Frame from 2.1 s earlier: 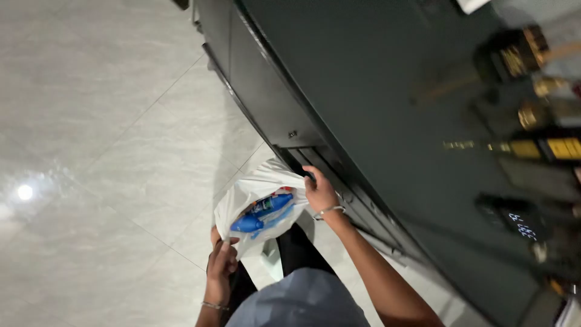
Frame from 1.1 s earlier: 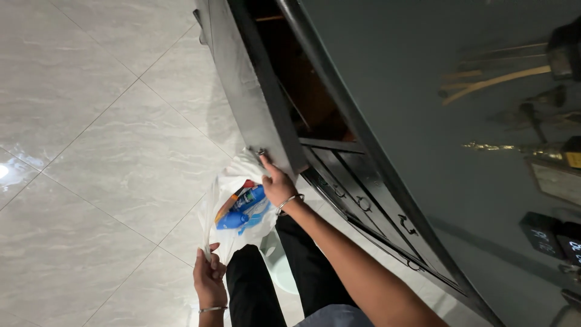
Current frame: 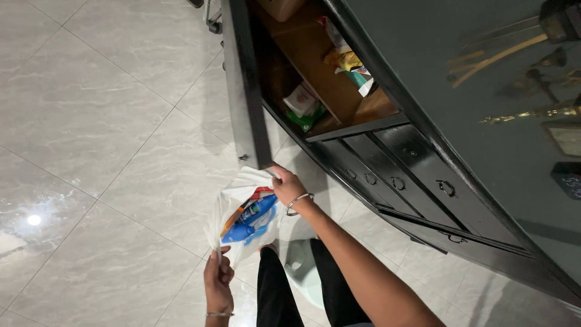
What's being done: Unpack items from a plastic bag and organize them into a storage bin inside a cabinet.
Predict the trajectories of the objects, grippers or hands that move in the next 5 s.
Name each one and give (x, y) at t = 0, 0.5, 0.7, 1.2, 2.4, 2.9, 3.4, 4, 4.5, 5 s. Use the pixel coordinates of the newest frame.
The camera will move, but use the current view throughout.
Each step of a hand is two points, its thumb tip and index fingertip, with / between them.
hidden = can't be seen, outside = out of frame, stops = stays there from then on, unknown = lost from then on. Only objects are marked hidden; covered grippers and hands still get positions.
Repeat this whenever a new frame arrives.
white plastic bag: (247, 214) (238, 195) (227, 173) (238, 126) (220, 91) (225, 100) (226, 90) (216, 105) (206, 104) (209, 105)
black cabinet door: (245, 82) (152, 43) stops
amber oil bottle with dark cap: (233, 218) (222, 199) (224, 171) (227, 120) (212, 86) (213, 102) (209, 101) (203, 98) stops
left hand: (212, 251)/(227, 249) (194, 232)/(207, 222) (185, 193)/(197, 184) (207, 129)/(212, 124) (205, 103)/(207, 96) (195, 94)/(201, 88) (201, 78)/(202, 73) (197, 87)/(186, 82) (206, 116)/(194, 102) (190, 113)/(188, 105)
right hand: (274, 178)/(272, 166) (276, 184)/(282, 185) (263, 171)/(260, 173) (270, 130)/(267, 125) unknown

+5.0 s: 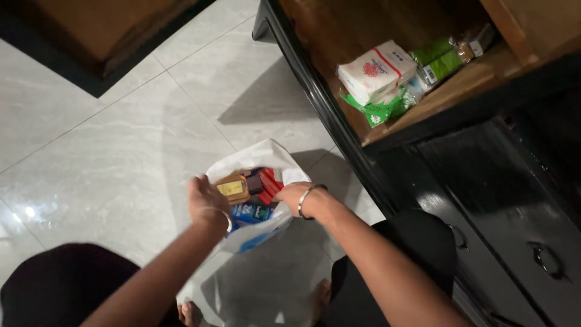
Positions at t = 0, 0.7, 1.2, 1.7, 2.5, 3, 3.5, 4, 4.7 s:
white plastic bag: (252, 198) (273, 199) (265, 191) (262, 188) (193, 197) (193, 197) (226, 164) (241, 179) (223, 157)
orange storage bin: hidden hidden hidden outside outside (138, 121) (108, 151) (143, 204) (157, 212)
pink toothbrush pack: hidden hidden hidden hidden outside (117, 151) (94, 165) (130, 208) (153, 227)
left hand: (219, 213)/(215, 199) (243, 208)/(232, 199) (229, 213)/(226, 205) (241, 216)/(232, 205) (74, 104)/(168, 66) (108, 181)/(132, 171) (61, 188)/(78, 181) (102, 220)/(114, 217) (160, 253)/(152, 250)
right hand: (297, 205)/(273, 201) (349, 76)/(345, 71) unknown

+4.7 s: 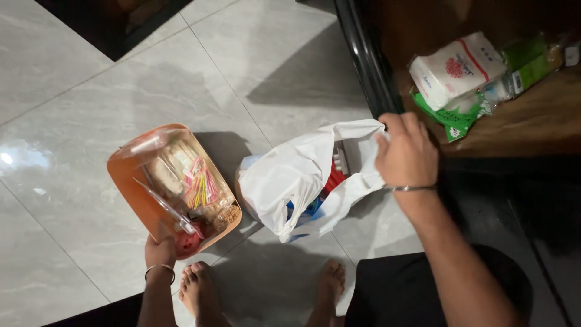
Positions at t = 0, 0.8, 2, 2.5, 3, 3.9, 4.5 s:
white plastic bag: (307, 180) (299, 189) (300, 192) (291, 187) (275, 198) (290, 178) (305, 201)
orange storage bin: (174, 191) (162, 194) stops
amber oil bottle with dark cap: hidden hidden (281, 205) (300, 211) (315, 189) (249, 100) (476, 46)
pink toothbrush pack: (165, 204) (159, 218) stops
left hand: (167, 232)/(157, 226) (282, 260)/(281, 249) (279, 229)/(244, 209) (282, 236)/(294, 193) (311, 215)/(301, 187) (288, 221)/(279, 212) (270, 206)/(265, 193)
right hand: (379, 135)/(383, 124) (309, 184)/(319, 167) (288, 222)/(283, 186) (293, 220)/(305, 206) (330, 197)/(327, 170) (255, 102)/(260, 77) (486, 65)/(511, 26)

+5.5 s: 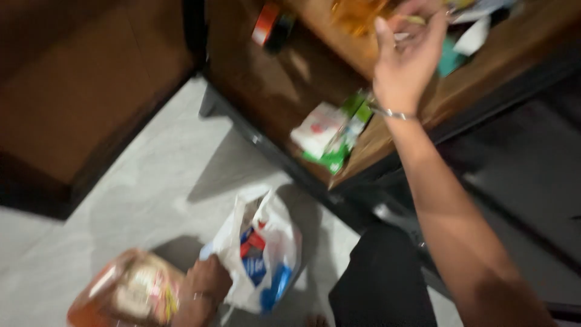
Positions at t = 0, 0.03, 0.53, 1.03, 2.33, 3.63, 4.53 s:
white plastic bag: (256, 250) (256, 248) (246, 240) (236, 222) (209, 202) stops
red multipack of bars: hidden hidden (240, 239) (243, 217) outside outside (79, 313)
pink toothbrush pack: outside outside outside outside (146, 326) (110, 285) outside
slim cream toothbrush pack: hidden hidden hidden hidden hidden (113, 311) (131, 270)
left hand: (220, 273)/(216, 271) (219, 270)/(216, 269) (206, 264)/(205, 266) (207, 263)/(202, 261) outside/(140, 309) (109, 293)/(110, 280) outside
right hand: (372, 30)/(406, 16) (357, 52)/(373, 46) (269, 239)/(264, 237) (246, 243)/(241, 238) (164, 325)/(150, 313) (166, 313)/(145, 313) (159, 277)/(159, 269)

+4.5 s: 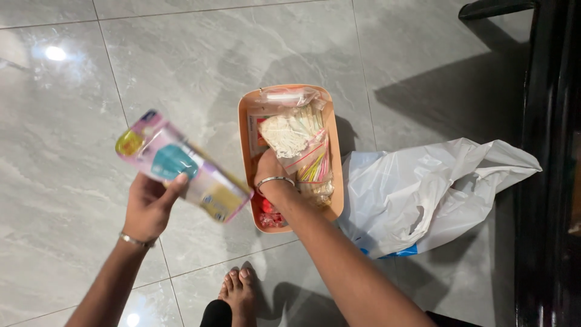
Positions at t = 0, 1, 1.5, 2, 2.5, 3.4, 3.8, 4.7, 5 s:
orange storage bin: (290, 157) (290, 157) (290, 157) (290, 157) (290, 157) (281, 171) (265, 202) stops
red multipack of bars: (268, 205) (268, 205) (268, 205) (268, 205) (268, 205) (268, 205) (268, 205) (304, 209) (300, 215)
pink toothbrush pack: (183, 166) (196, 194) (196, 194) (196, 194) (188, 184) (112, 202) (276, 206) (357, 128) (305, 142)
slim cream toothbrush pack: (259, 136) (348, 136) (366, 140) (382, 129) stops
left hand: (183, 180)/(178, 167) (239, 183)/(224, 164) (316, 161)/(302, 117) (308, 168)/(312, 129) (216, 172)/(167, 163) (143, 203)/(126, 189) (293, 192)/(276, 175) (289, 195)/(280, 175) (290, 203)/(284, 184)
right hand: (265, 162)/(269, 154) (366, 166)/(353, 146) (365, 170)/(374, 146) (376, 151)/(378, 144) (286, 174)/(293, 146) (316, 217)/(317, 216) (332, 221)/(340, 198) (358, 149)/(371, 138) (369, 161)/(382, 146)

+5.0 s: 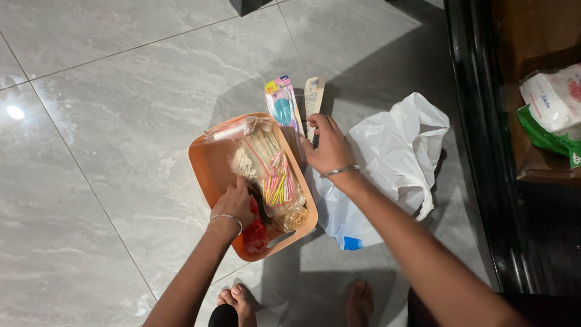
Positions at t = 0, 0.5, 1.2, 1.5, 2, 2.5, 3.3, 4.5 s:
white plastic bag: (386, 165) (386, 165) (344, 188) (332, 195) (333, 194) (329, 198) (334, 197) (334, 197)
red multipack of bars: (252, 214) (256, 232) (219, 261) stops
red multipack of bars: hidden hidden (367, 208) (367, 208) (345, 202) (330, 197) (366, 214) (178, 243)
red multipack of bars: hidden hidden hidden hidden hidden hidden (346, 217) (149, 150)
left hand: (252, 204)/(241, 188) (254, 236)/(251, 228) (274, 255)/(263, 228) (300, 236)/(271, 206) (298, 228)/(289, 218) (297, 218)/(286, 212) (343, 227)/(317, 186) (177, 169)/(146, 146)
right hand: (303, 139)/(310, 120) (332, 206)/(329, 195) (358, 245)/(318, 229) (310, 237)/(290, 239) (324, 181)/(329, 166) (330, 199)/(338, 172) (358, 203)/(361, 167) (224, 216)/(214, 201)

